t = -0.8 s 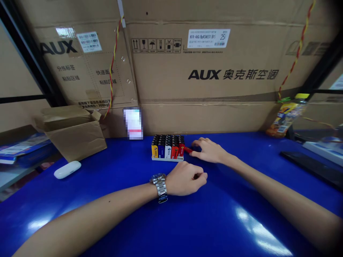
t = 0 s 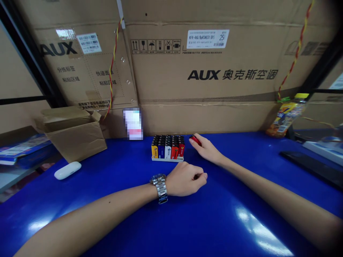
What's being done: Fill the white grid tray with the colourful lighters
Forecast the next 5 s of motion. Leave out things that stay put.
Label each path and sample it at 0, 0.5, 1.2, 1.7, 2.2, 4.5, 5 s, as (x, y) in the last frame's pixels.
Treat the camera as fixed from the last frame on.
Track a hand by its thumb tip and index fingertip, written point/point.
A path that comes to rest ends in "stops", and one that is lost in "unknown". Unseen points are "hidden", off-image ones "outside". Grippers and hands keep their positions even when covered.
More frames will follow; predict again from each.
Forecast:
red lighter: (196, 141) (200, 142) (200, 142) (197, 134) (187, 150) hidden hidden
bunch of colourful lighters: (168, 148) (168, 148) (168, 148) (168, 148) (168, 148) (170, 148) (174, 150)
left hand: (205, 175)/(195, 185) (205, 176)/(196, 186) (206, 176)/(196, 186) (206, 176)/(195, 185) (206, 177)/(195, 185) (156, 127)/(162, 127) (185, 137)/(183, 128)
right hand: (190, 139)/(194, 144) (190, 143)/(201, 147) (190, 144)/(201, 149) (194, 134)/(195, 137) (185, 148)/(188, 147) (177, 135)/(174, 127) (181, 158)/(183, 130)

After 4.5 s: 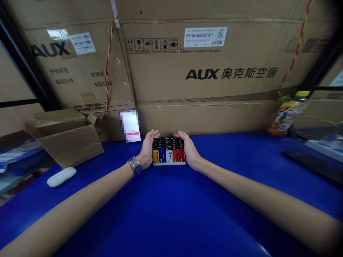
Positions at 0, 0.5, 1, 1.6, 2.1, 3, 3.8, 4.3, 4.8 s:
white grid tray: (169, 163) (171, 163) (171, 164) (181, 150) (194, 156) (192, 148) (188, 145) (190, 144) (193, 142)
bunch of colourful lighters: (169, 151) (174, 153) (177, 153) (175, 144) (183, 154) (181, 154) (184, 161) (186, 168) (188, 164)
left hand: (153, 129)/(160, 128) (184, 139)/(182, 129) (190, 153)/(189, 141) (184, 128)/(181, 132) (183, 136)/(185, 143) (181, 138)/(186, 143) (178, 139)/(182, 145) stops
right hand: (176, 137)/(173, 128) (180, 161)/(182, 132) (180, 163)/(177, 142) (187, 143)/(182, 136) (190, 157)/(188, 131) (184, 158)/(185, 127) (181, 156)/(177, 129) (185, 155)/(179, 129) (189, 153)/(182, 128)

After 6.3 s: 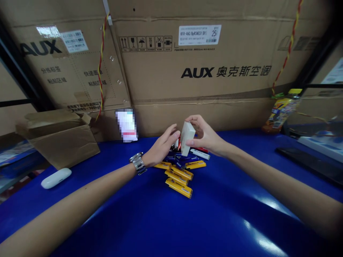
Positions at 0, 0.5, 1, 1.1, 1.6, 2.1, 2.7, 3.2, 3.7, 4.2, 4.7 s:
white grid tray: (188, 138) (155, 152) (135, 164) (144, 161) (162, 154) (157, 157) stops
bunch of colourful lighters: (183, 161) (183, 161) (184, 151) (186, 150) (190, 147) (192, 151) stops
yellow lighter: hidden hidden hidden hidden (180, 152) (181, 152) (181, 137) (173, 151) (174, 152) (173, 153) (146, 161)
yellow lighter: (196, 165) (199, 164) (202, 163) (205, 163) hidden hidden hidden (218, 166) stops
left hand: (179, 132)/(181, 127) (156, 161)/(152, 130) (132, 173)/(136, 153) (142, 170)/(146, 151) (160, 162)/(165, 144) (174, 194)/(182, 184) (169, 183)/(173, 180) (147, 159)/(146, 154) (147, 162)/(146, 156) (149, 163)/(150, 156) (152, 164)/(151, 163)
right hand: (184, 144)/(187, 122) (173, 184)/(168, 140) (161, 177)/(155, 165) (165, 173)/(161, 162) (178, 160)/(176, 153) (182, 153)/(184, 154) (178, 141)/(181, 136) (168, 139)/(174, 155) (162, 149)/(171, 156) (159, 153)/(169, 157) (155, 155)/(147, 146)

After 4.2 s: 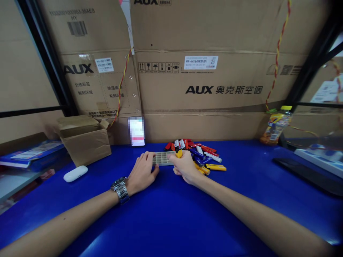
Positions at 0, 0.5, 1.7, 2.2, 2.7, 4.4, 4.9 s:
yellow lighter: (180, 153) (158, 159) (152, 150) (153, 151) (153, 151) (153, 151) hidden
yellow lighter: hidden (192, 172) (191, 173) (183, 173) (183, 147) (167, 158) (155, 150)
left hand: (158, 164)/(158, 158) (161, 163)/(160, 162) (151, 151)/(152, 153) (152, 154)/(153, 154) (153, 154)/(153, 155) (165, 163)/(162, 163) (153, 150)/(152, 148)
right hand: (166, 155)/(175, 158) (164, 155)/(156, 149) (185, 171)/(192, 171) (184, 176)/(187, 176) (177, 146)/(180, 153) (169, 158)/(162, 158) (183, 156)/(179, 159)

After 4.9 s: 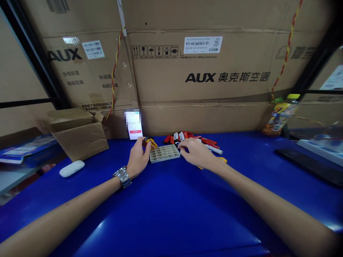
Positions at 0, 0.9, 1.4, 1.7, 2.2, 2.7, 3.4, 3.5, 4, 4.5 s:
yellow lighter: (193, 160) (187, 157) (183, 139) (188, 144) (186, 144) (184, 145) (155, 146) stops
left hand: (150, 143)/(150, 142) (150, 146)/(149, 148) (153, 150)/(151, 150) (153, 150)/(151, 150) (153, 150)/(151, 150) (158, 151)/(157, 152) (155, 145)/(152, 144) (154, 143)/(150, 142) (154, 146)/(149, 146) (155, 149)/(151, 153)
right hand: (182, 149)/(178, 151) (188, 159)/(190, 160) (179, 138)/(179, 145) (177, 142)/(187, 150) (178, 145)/(185, 151) (172, 147)/(182, 154) (170, 156)/(162, 144) (174, 152)/(166, 144) (188, 142)/(187, 147) (197, 156)/(199, 155)

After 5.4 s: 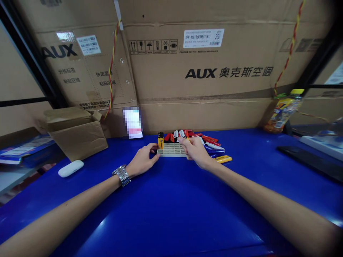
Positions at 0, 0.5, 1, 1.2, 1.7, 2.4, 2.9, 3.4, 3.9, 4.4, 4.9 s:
yellow lighter: (188, 139) (188, 140) (186, 143) (177, 144) (162, 152) (159, 144) (158, 144) (159, 144) stops
yellow lighter: (223, 160) (223, 160) (223, 160) (223, 160) (223, 160) (223, 160) (223, 160) (223, 160) (224, 163) (186, 142) (198, 135)
left hand: (159, 154)/(160, 146) (158, 153)/(159, 146) (157, 152)/(157, 150) (162, 153)/(161, 154) (163, 151)/(159, 150) (158, 146)/(160, 142) (158, 146)/(157, 151) (159, 148)/(158, 149) (160, 149)/(158, 152) (160, 151)/(156, 156) (160, 151)/(157, 156)
right hand: (178, 137)/(187, 148) (179, 141)/(185, 148) (175, 146)/(182, 150) (173, 151)/(170, 143) (168, 159)/(162, 159) (185, 144)/(179, 146) (210, 149)/(206, 151) (224, 161)/(217, 157) (223, 163)/(215, 159) (184, 143)/(185, 146) (183, 134)/(194, 143)

